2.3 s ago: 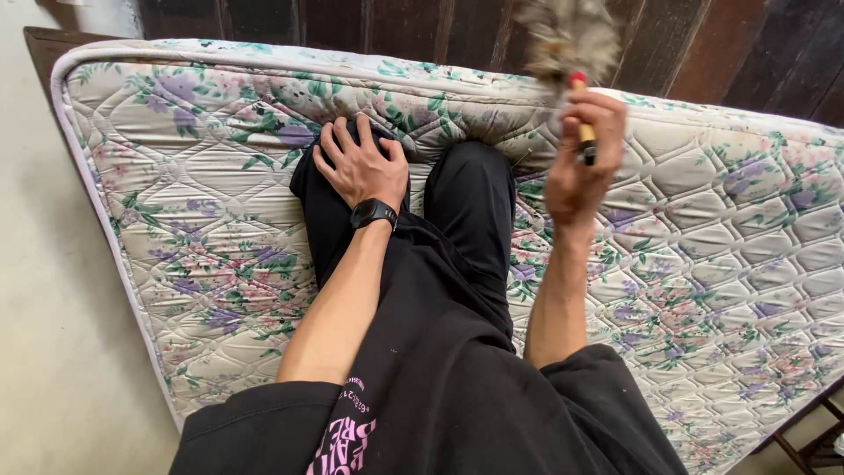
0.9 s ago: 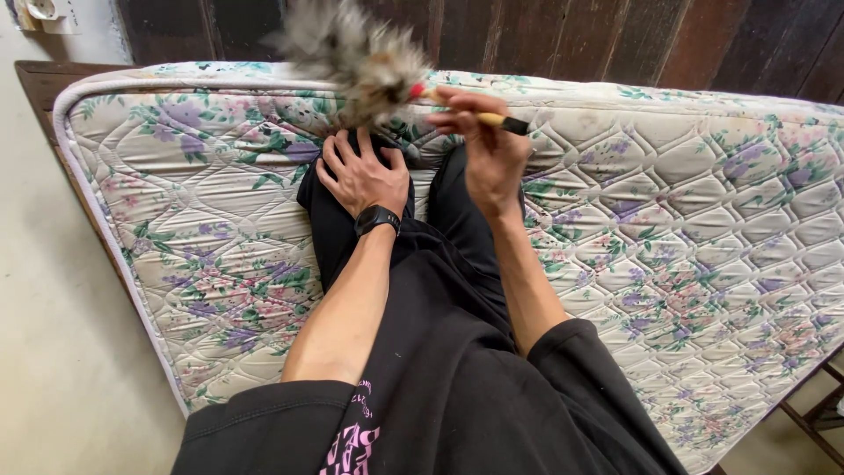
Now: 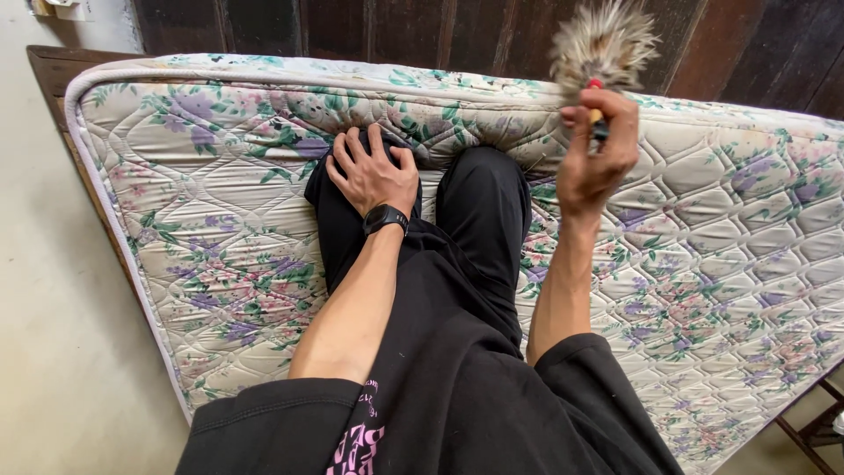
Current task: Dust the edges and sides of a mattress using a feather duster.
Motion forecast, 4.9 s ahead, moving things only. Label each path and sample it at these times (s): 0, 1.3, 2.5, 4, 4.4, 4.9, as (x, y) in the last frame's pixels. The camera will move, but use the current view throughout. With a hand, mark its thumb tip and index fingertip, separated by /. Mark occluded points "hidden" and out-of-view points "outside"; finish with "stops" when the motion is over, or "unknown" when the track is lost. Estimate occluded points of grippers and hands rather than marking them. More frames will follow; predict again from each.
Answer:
feather duster: (597, 71) (573, 97) (626, 104) (412, 113) (546, 130) (498, 120)
left hand: (391, 151)/(375, 131) (393, 150)/(377, 130) (464, 138)/(466, 105) (457, 146)/(446, 107) (423, 155)/(437, 106) (419, 162)/(437, 109)
right hand: (579, 103)/(580, 100) (554, 135)/(547, 137) (652, 154)/(634, 147) (475, 176)/(467, 169) (601, 187)/(592, 183) (545, 188)/(534, 181)

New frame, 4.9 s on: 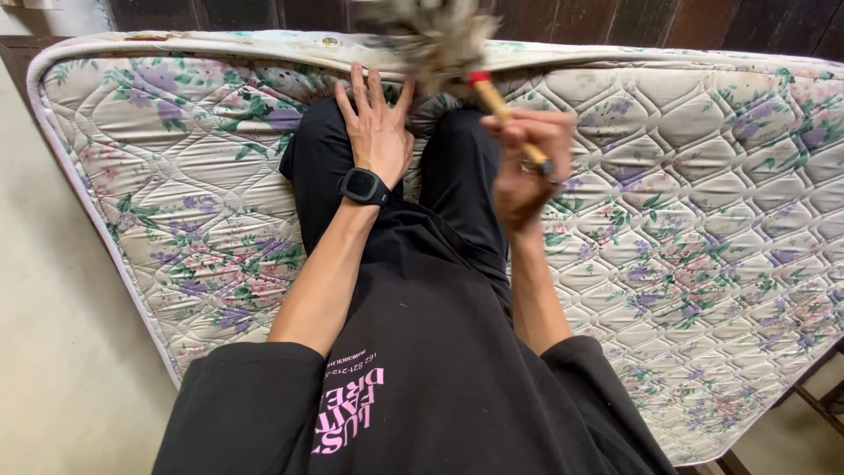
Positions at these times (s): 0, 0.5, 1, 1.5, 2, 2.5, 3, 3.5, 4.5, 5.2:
feather duster: (459, 58) (565, 65) (421, 59) (521, 64) (458, 94) (556, 67) (459, 94) (437, 27) (331, 49) (420, 22)
floral quilted mattress: (435, 237) (433, 234) (433, 235) (429, 230) (431, 231) (428, 232) (426, 232) (408, 233) (378, 224) (369, 223)
left hand: (398, 132)/(411, 74) (394, 125)/(407, 72) (385, 118)/(380, 79) (367, 114)/(356, 77) (365, 114)/(337, 74) (358, 110)/(335, 63) (311, 89)/(307, 62) (266, 97)/(252, 57) (289, 109)/(273, 77) (205, 84)/(195, 50)
right hand: (514, 129)/(505, 126) (588, 126)/(585, 127) (522, 137)/(513, 129) (621, 122)/(611, 122) (590, 140)/(575, 144) (640, 147)/(633, 145) (578, 149)/(568, 148) (537, 92)/(533, 96) (457, 99)/(457, 106) (488, 88)/(493, 89)

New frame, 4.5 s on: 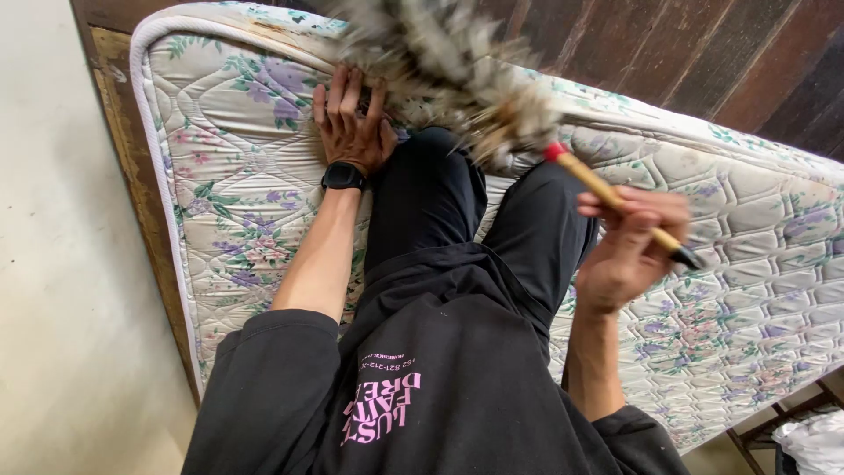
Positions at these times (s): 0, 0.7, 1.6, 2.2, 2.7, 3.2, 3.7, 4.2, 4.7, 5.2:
feather duster: (508, 116) (614, 118) (518, 52) (423, 48) (185, 44) (544, 123) (551, 190) (728, 207) (671, 172) (757, 188)
floral quilted mattress: (475, 270) (480, 276) (472, 266) (483, 268) (487, 266) (481, 283) (479, 277) (497, 279) (514, 276) (516, 276)
left hand: (384, 119)/(380, 86) (315, 85)/(319, 50) (305, 89)/(287, 48) (302, 82)/(267, 46) (304, 85)/(283, 75) (307, 86)/(276, 48) (401, 73)/(392, 44) (519, 134)/(526, 96) (510, 171)/(533, 127) (511, 170)/(546, 120)
right hand: (647, 215)/(630, 211) (677, 211)/(664, 200) (587, 133)/(581, 129) (478, 99)/(475, 106) (349, 104)/(330, 99) (605, 168)/(593, 172) (637, 265)/(619, 246) (758, 261)/(739, 249) (761, 255)/(735, 237) (810, 276)/(791, 264)

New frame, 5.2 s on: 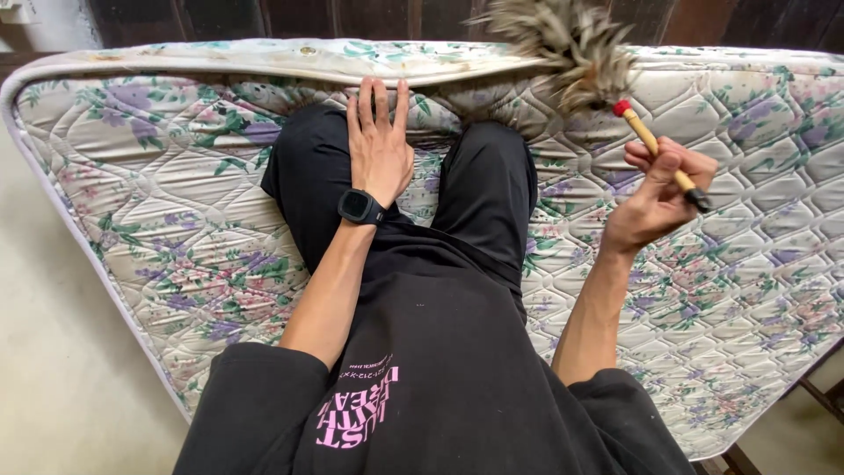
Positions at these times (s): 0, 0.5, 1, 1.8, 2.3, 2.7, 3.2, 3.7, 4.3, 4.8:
feather duster: (596, 79) (444, 107) (611, 48) outside (430, 5) (626, 45) (592, 122) (653, 91) (631, 62) (619, 67)
floral quilted mattress: (429, 244) (418, 247) (438, 231) (457, 246) (451, 234) (447, 244) (472, 247) (518, 240) (512, 230) (500, 231)
left hand: (395, 138)/(403, 79) (400, 139)/(403, 107) (428, 132)/(438, 72) (460, 105)/(451, 91) (458, 111)/(448, 98) (469, 112)/(492, 66) (447, 108)/(471, 61) (495, 119)/(509, 66) (521, 123)/(524, 71) (503, 123)/(528, 69)
right hand: (673, 156)/(664, 152) (552, 174)/(543, 170) (624, 128)/(616, 132) (682, 4)/(676, 14) (529, 73)/(525, 85) (646, 98)/(637, 106) (651, 175)/(632, 163) (736, 124)/(717, 123) (685, 130)/(653, 127) (715, 114)/(696, 117)

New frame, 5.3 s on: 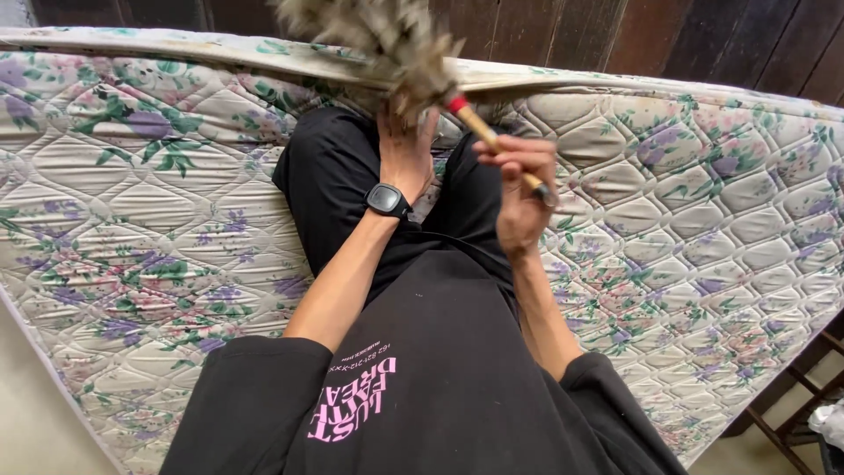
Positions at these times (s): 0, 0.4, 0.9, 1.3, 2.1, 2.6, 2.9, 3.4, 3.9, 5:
feather duster: (426, 77) (544, 110) (461, 116) (595, 94) (546, 91) (552, 62) (501, 88) (609, 73) (576, 99) (605, 43)
floral quilted mattress: (409, 251) (411, 250) (411, 251) (411, 249) (414, 251) (426, 248) stops
left hand: (419, 146)/(437, 108) (415, 140)/(439, 90) (421, 141)/(436, 109) (414, 137)/(437, 90) (415, 133)/(439, 85) (452, 133)/(476, 87) (447, 128)/(468, 89) (444, 142)/(475, 95) (442, 134)/(476, 94) (448, 127)/(486, 91)
right hand: (516, 165)/(506, 161) (620, 193)/(613, 186) (552, 199)/(536, 196) (634, 166)/(625, 160) (597, 151)/(586, 151) (609, 139)/(593, 134) (586, 141)/(570, 146) (632, 155)/(618, 154) (656, 162)/(638, 160) (613, 128)/(595, 128)

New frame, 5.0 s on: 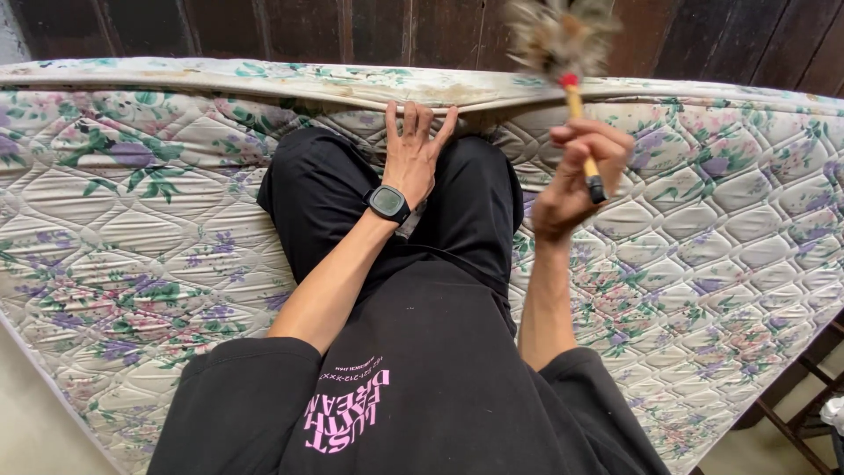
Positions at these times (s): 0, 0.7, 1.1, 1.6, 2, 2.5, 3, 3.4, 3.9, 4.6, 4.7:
feather duster: (567, 63) (602, 83) (386, 71) (597, 109) (570, 118) (582, 109) (457, 81) (551, 123) (615, 41) (651, 13) (648, 18)
floral quilted mattress: (411, 257) (413, 256) (425, 255) (438, 257) (439, 261) (423, 259) (413, 258) (399, 259) (409, 243) (512, 189) (508, 192)
left hand: (429, 141)/(463, 105) (425, 142)/(455, 109) (436, 145)/(453, 120) (451, 135)/(471, 94) (458, 131)/(488, 96) (454, 134)/(486, 100) (464, 132)/(489, 104) (447, 139)/(486, 102) (483, 96)/(478, 95) (474, 84)/(463, 80) (473, 82)/(463, 78)
right hand: (578, 149)/(564, 146) (615, 132)/(602, 136) (475, 110)/(457, 112) (680, 162)/(661, 147) (635, 196)/(614, 185) (650, 176)/(636, 169) (541, 163)/(529, 157) (639, 207)/(630, 194) (618, 95)/(606, 93) (629, 44)/(624, 56) (615, 53)/(615, 66)

